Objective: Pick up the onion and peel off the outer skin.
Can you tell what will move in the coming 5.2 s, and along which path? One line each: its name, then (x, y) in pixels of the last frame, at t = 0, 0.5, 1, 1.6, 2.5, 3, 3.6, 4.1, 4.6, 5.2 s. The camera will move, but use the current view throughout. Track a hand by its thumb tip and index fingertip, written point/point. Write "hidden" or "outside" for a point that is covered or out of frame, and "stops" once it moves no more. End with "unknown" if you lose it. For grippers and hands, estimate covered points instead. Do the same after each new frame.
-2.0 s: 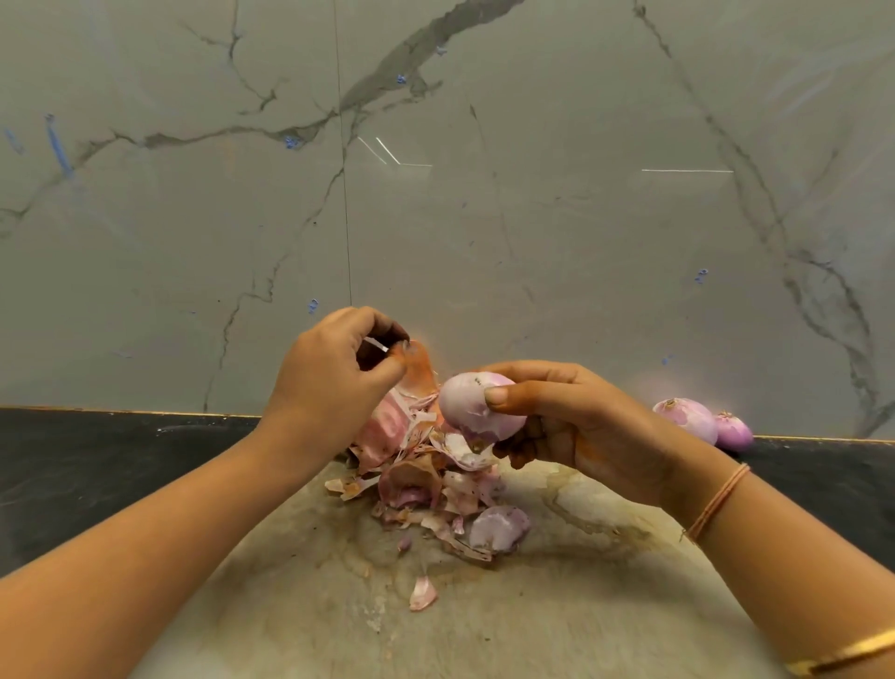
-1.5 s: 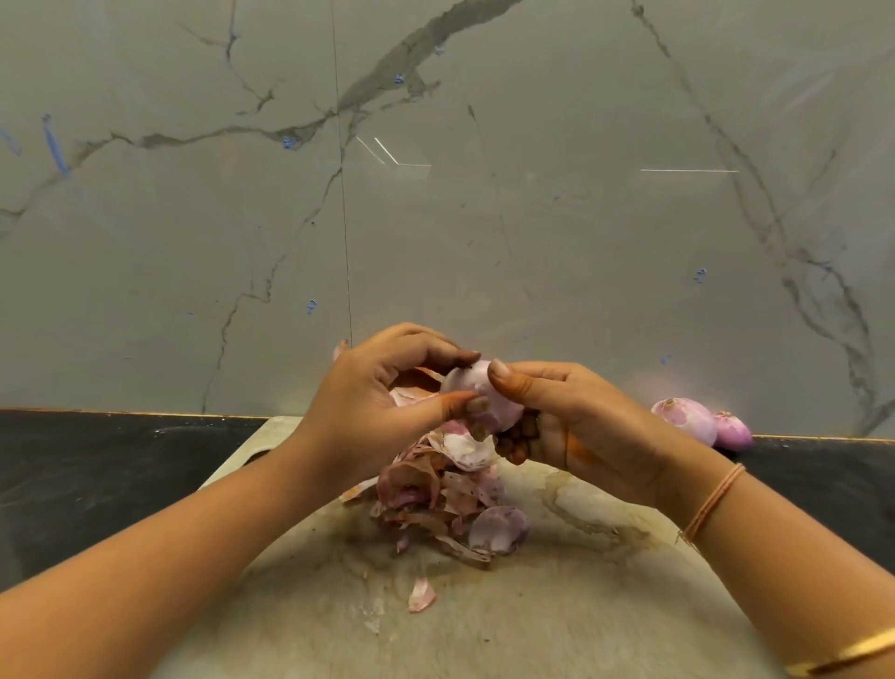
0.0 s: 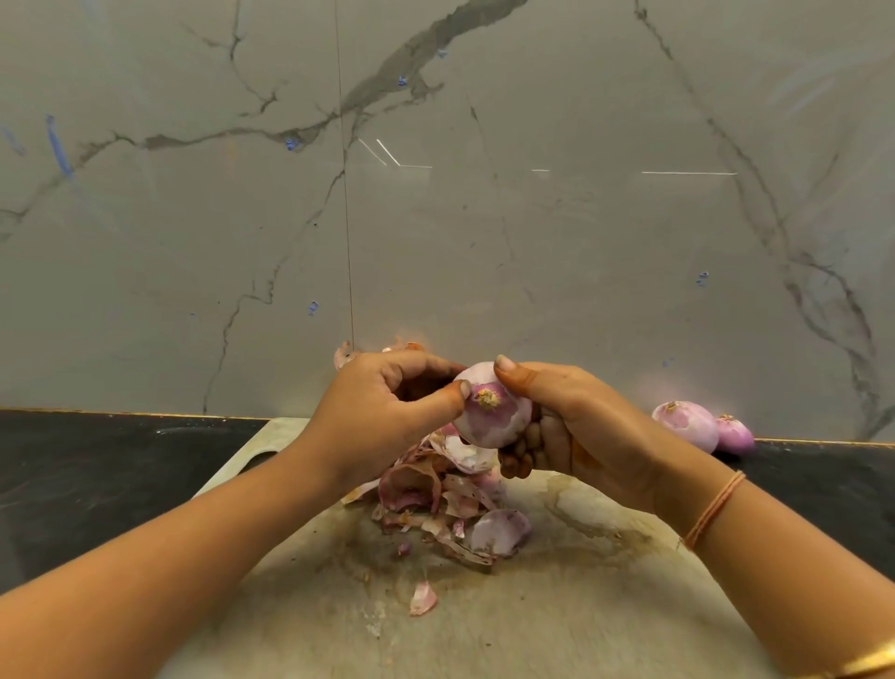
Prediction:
small red onion: (491, 405) (487, 408) (494, 400) (488, 408) (507, 386) (491, 389) (457, 345) (444, 370) (459, 365) (463, 374)
left hand: (471, 383)/(482, 371) (469, 399)/(473, 388) (479, 370)/(490, 372) (470, 398)/(475, 397) (473, 408)/(493, 350) (461, 401)/(473, 367) (430, 355)/(432, 306) (425, 370)/(445, 340) (394, 356)/(434, 361) (434, 364)/(427, 388)
right hand: (486, 356)/(459, 406) (479, 366)/(456, 408) (493, 351)/(458, 399) (483, 367)/(466, 398) (519, 341)/(489, 382) (486, 352)/(456, 377) (457, 328)/(444, 319) (445, 381)/(440, 333) (470, 348)/(443, 336) (462, 359)/(437, 340)

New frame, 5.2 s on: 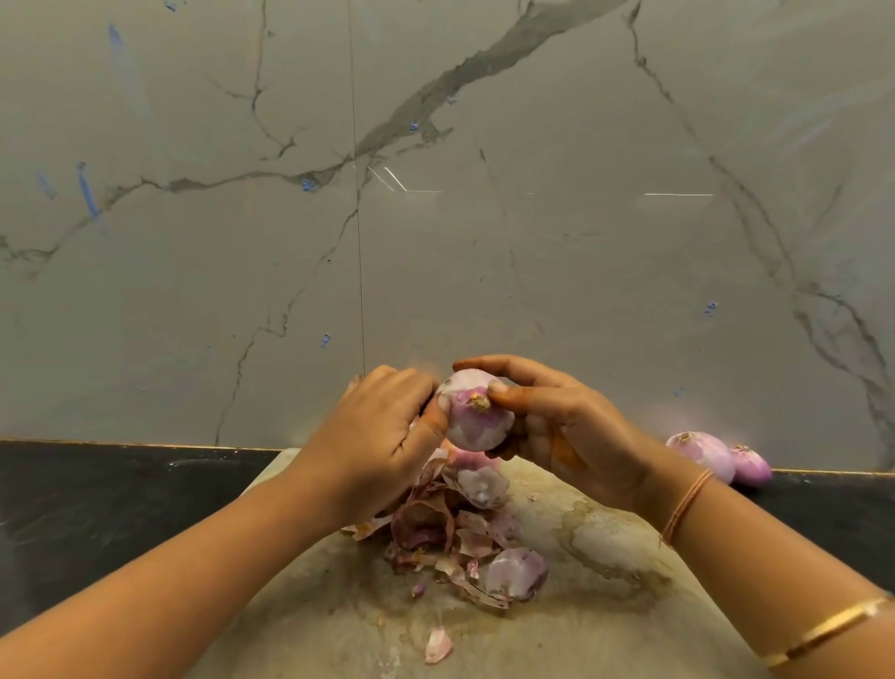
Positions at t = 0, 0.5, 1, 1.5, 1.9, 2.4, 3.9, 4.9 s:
small red onion: (475, 409) (461, 412) (470, 394) (458, 401) (457, 407) (461, 399) (465, 395) (482, 385)
left hand: (447, 400)/(439, 421) (422, 387)/(419, 420) (384, 363)/(384, 397) (436, 380)/(426, 417) (427, 376)/(413, 414) (400, 384)/(413, 377) (407, 365)/(407, 380) (431, 398)/(452, 351)
right hand: (474, 395)/(449, 375) (470, 389)/(443, 374) (495, 403)/(456, 346) (461, 417)/(453, 366) (457, 424)/(441, 376) (465, 430)/(453, 365) (479, 419)/(462, 364) (482, 416)/(471, 353)

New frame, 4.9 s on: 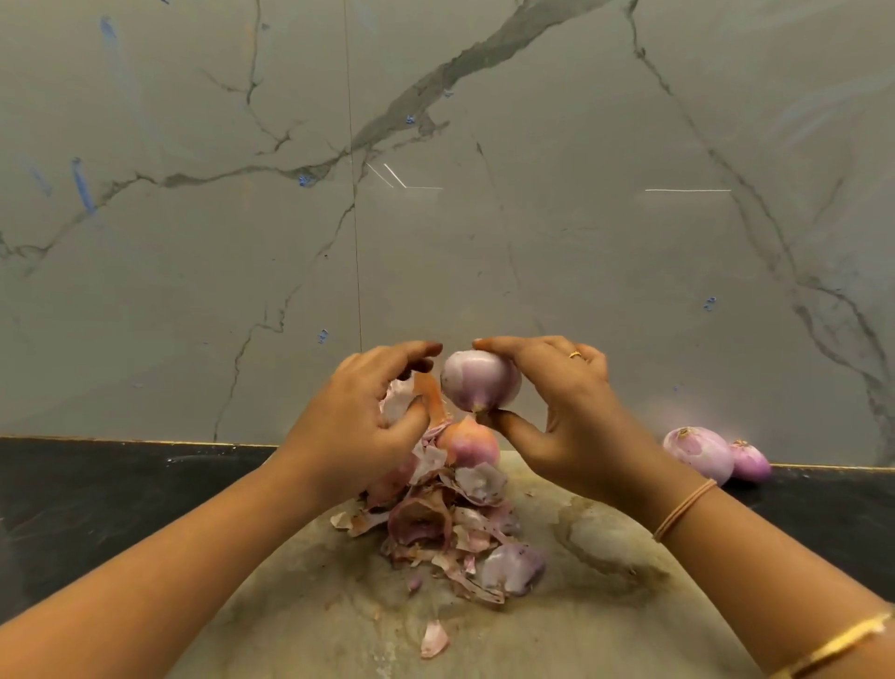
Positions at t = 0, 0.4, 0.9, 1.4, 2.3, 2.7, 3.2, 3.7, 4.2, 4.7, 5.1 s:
small red onion: (480, 381) (463, 410) (459, 412) (476, 378) (462, 415) (462, 414) (468, 411) (464, 422) (465, 417) (461, 414) (465, 409)
left hand: (429, 394)/(449, 347) (446, 412)/(461, 390) (418, 401)/(443, 385) (399, 393)/(426, 384) (437, 411)/(430, 414) (416, 384)/(396, 418) (450, 412)/(454, 389) (451, 433)/(444, 416) (471, 406)/(460, 403) (426, 383)/(430, 404) (409, 383)/(410, 393)
right hand: (480, 412)/(469, 349) (456, 445)/(448, 383) (440, 444)/(441, 389) (492, 402)/(465, 355) (442, 447)/(435, 382) (452, 446)/(453, 379) (448, 443)/(445, 378) (446, 450)/(439, 395) (451, 446)/(443, 389) (455, 445)/(433, 374) (458, 441)/(447, 373)

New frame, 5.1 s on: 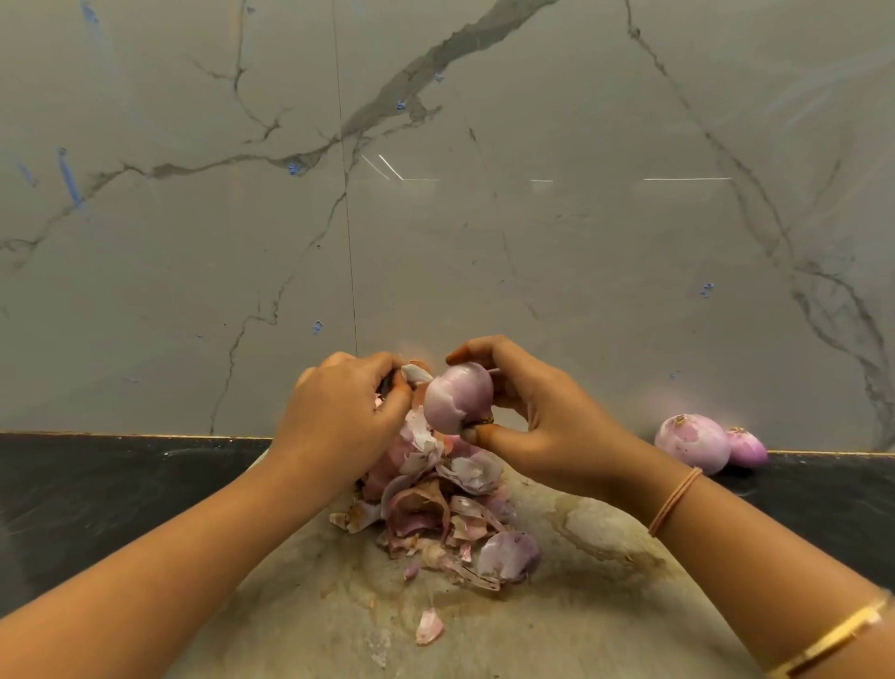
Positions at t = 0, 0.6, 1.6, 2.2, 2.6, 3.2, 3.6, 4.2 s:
left hand: (403, 373)/(405, 383) (450, 410)/(446, 386) (413, 373)/(431, 367) (443, 411)/(450, 382) (426, 403)/(448, 371) (450, 412)/(458, 377) (448, 416)/(443, 410) (433, 416)/(415, 424)
right hand: (452, 430)/(441, 362) (436, 426)/(438, 366) (464, 417)/(462, 358) (437, 428)/(443, 370) (439, 420)/(447, 370) (456, 399)/(469, 377) (442, 415)/(464, 389) (442, 398)/(468, 393)

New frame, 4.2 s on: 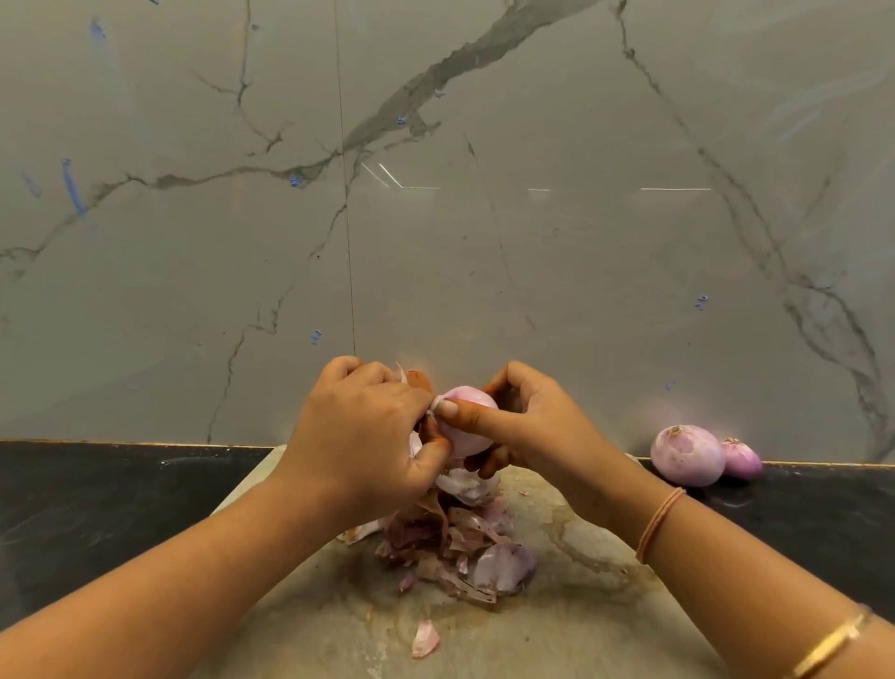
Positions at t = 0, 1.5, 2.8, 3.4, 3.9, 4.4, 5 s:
small red onion: (464, 421) (474, 402) (483, 419) (472, 413) (451, 381) (491, 411) (483, 429)
left hand: (431, 427)/(413, 435) (425, 402)/(454, 358) (456, 422)/(468, 404) (444, 407)/(435, 402) (424, 366)/(423, 370) (466, 429)/(462, 424) (461, 426)/(453, 441)
right hand: (440, 410)/(467, 404) (472, 387)/(463, 374) (443, 435)/(454, 408) (441, 424)/(443, 407) (433, 391)/(447, 312) (481, 346)/(474, 406) (473, 373)/(499, 421)

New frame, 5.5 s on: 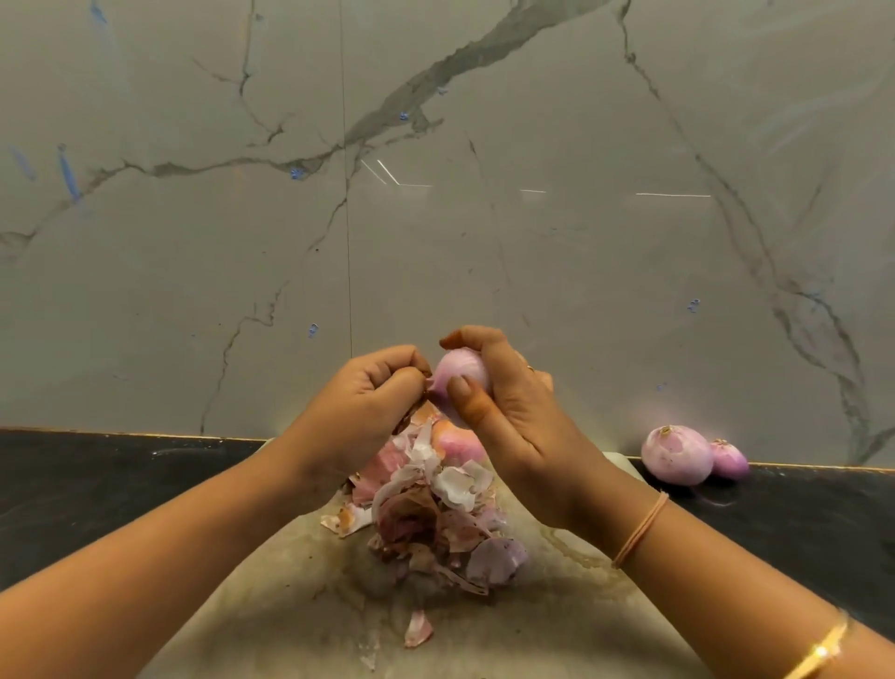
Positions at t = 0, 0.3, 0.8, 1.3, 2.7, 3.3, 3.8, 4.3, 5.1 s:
small red onion: (459, 381) (458, 391) (466, 405) (460, 420) (456, 421) (480, 420) (477, 402) (503, 381) (484, 408)
left hand: (421, 366)/(424, 401) (435, 374)/(433, 403) (438, 419)/(426, 417) (425, 417)/(422, 430) (416, 366)/(427, 371) (449, 420)/(446, 423) (446, 397)/(451, 410) (393, 351)/(402, 374) (450, 400)/(456, 395)
right hand: (445, 375)/(431, 345) (427, 423)/(427, 318) (445, 443)/(438, 358) (453, 458)/(438, 394) (448, 445)/(435, 384) (474, 406)/(452, 397) (452, 408)/(438, 375) (514, 375)/(469, 351) (473, 421)/(444, 397)

